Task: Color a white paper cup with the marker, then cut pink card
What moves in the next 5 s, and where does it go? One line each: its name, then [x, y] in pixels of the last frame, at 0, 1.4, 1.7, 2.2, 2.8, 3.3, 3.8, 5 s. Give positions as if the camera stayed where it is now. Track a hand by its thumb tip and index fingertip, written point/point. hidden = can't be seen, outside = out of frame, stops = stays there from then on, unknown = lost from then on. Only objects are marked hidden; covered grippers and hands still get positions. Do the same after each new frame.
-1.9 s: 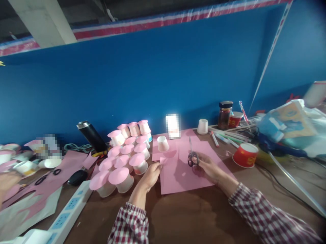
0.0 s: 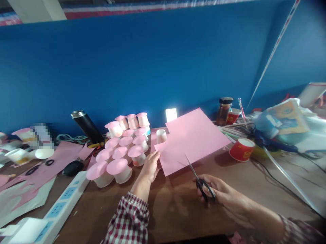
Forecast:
black-handled scissors: [199, 180] [200, 177] [199, 177] [199, 174] [199, 175] [199, 173] [207, 179] [202, 167]
large pink card sheet: [192, 140] [192, 142] [193, 143] [198, 145] [191, 149] [191, 153] stops
left hand: [163, 151]/[163, 153] [165, 152]/[165, 154] [165, 152]/[165, 154] [169, 153]/[168, 155] [168, 154]/[167, 156] [169, 154]/[168, 156] [166, 154]/[166, 155] [166, 153]/[166, 155]
right hand: [203, 187]/[196, 185] [199, 181]/[196, 180] [199, 179]/[196, 180] [198, 176]/[199, 182] [200, 177]/[200, 186] [199, 173]/[200, 183] [209, 175]/[206, 184] [204, 163]/[201, 172]

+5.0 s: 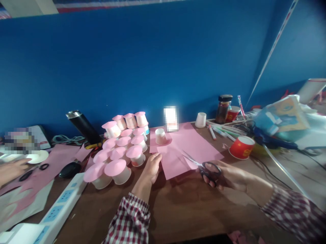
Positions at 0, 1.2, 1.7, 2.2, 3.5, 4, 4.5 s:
black-handled scissors: [202, 167] [198, 166] [195, 166] [196, 167] [196, 165] stops
large pink card sheet: [188, 152] hidden [192, 153] [193, 153] [194, 152] [195, 153] hidden
right hand: [204, 163]/[201, 172] [200, 162]/[198, 172] [195, 162]/[195, 169] [194, 162]/[196, 170] [193, 161]/[192, 168] stops

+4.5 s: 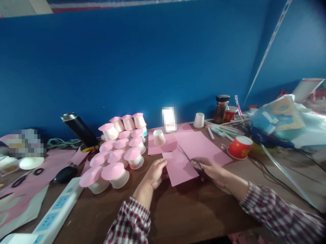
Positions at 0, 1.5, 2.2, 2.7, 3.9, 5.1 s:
black-handled scissors: [195, 165] [194, 162] [189, 152] [196, 147] [187, 149] [177, 159]
small pink card piece: hidden [183, 170] [177, 176] [176, 148] [165, 153] [157, 143]
right hand: [190, 161]/[192, 169] [189, 160]/[190, 164] [186, 154]/[185, 148] [191, 143]/[193, 143] [183, 149]/[185, 143] [173, 162]/[174, 158]

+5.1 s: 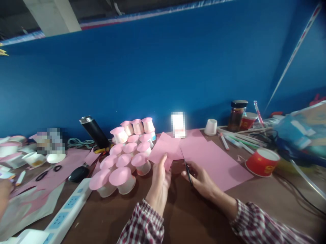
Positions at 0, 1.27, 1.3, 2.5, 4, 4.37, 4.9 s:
small pink card piece: [166, 149] [171, 154] stops
left hand: [166, 155]/[165, 153] [175, 157]/[175, 157] [175, 157]/[175, 157] [175, 156]/[173, 159] [176, 156]/[174, 153] [176, 157]/[175, 157] [177, 158]/[176, 158]

